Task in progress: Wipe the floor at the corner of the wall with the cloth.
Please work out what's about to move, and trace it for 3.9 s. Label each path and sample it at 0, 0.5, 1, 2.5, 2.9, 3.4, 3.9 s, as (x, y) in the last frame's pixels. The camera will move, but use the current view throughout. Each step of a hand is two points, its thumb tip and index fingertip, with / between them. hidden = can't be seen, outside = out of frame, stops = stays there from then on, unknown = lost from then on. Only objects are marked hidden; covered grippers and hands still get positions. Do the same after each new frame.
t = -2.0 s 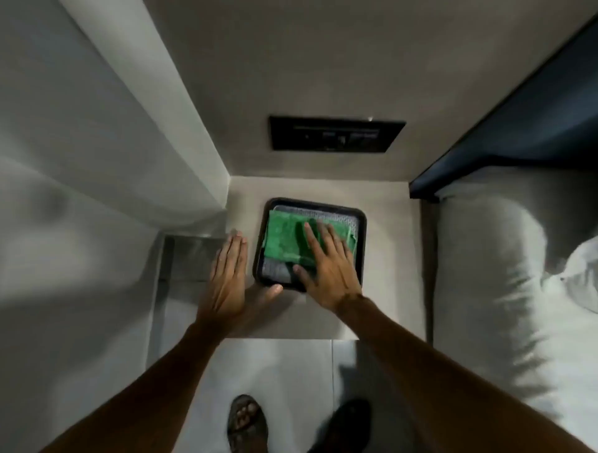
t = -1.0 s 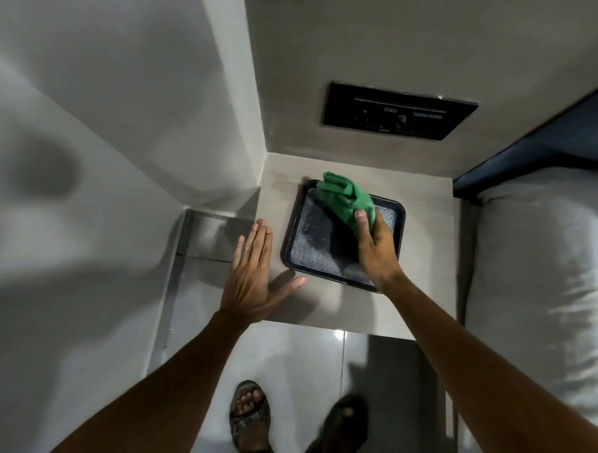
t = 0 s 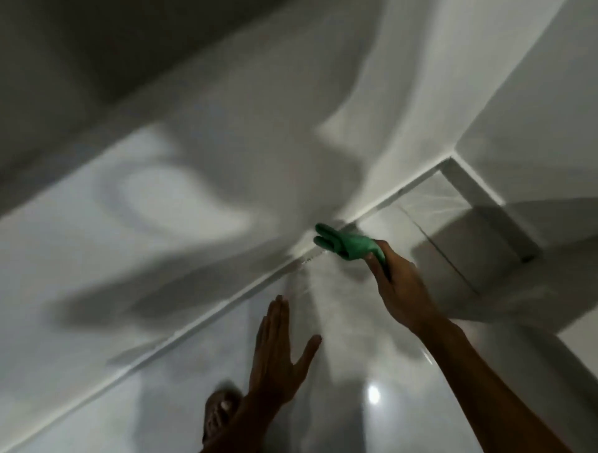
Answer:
green cloth: (351, 247) (319, 287) (319, 281) (326, 272) (338, 266) (328, 269) (327, 268)
left hand: (316, 336)/(280, 297) (295, 341)/(268, 314) (296, 333)/(268, 307) (301, 333)/(267, 306) stops
right hand: (369, 253)/(361, 245) (313, 313)/(305, 286) (312, 304)/(301, 282) (308, 284)/(304, 272) (319, 275)/(316, 262) (315, 280)/(310, 266) (307, 289)/(306, 270)

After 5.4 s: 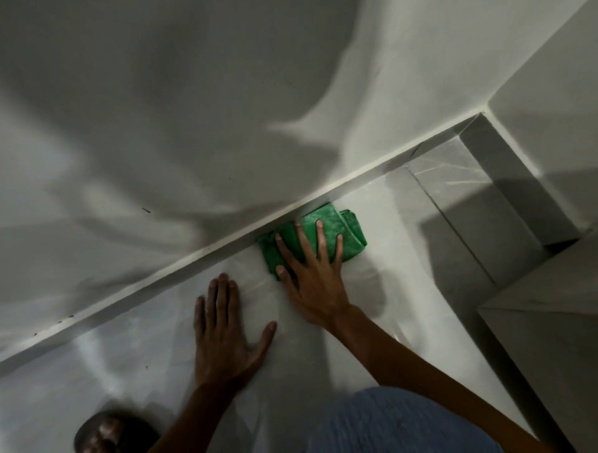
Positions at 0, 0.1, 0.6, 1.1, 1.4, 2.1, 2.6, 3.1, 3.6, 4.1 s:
green cloth: (311, 240) (313, 239) (330, 234) (349, 224) (299, 244) (345, 223) (316, 241) (314, 239) (289, 252) (309, 241)
right hand: (283, 265)/(283, 235) (291, 261)/(287, 233) (298, 251)/(302, 225) (323, 234)/(327, 211) (269, 265)/(267, 242) (316, 244)/(325, 216) (305, 265)/(299, 234) (294, 254)/(297, 229) (268, 270)/(272, 242) (288, 256)/(293, 235)

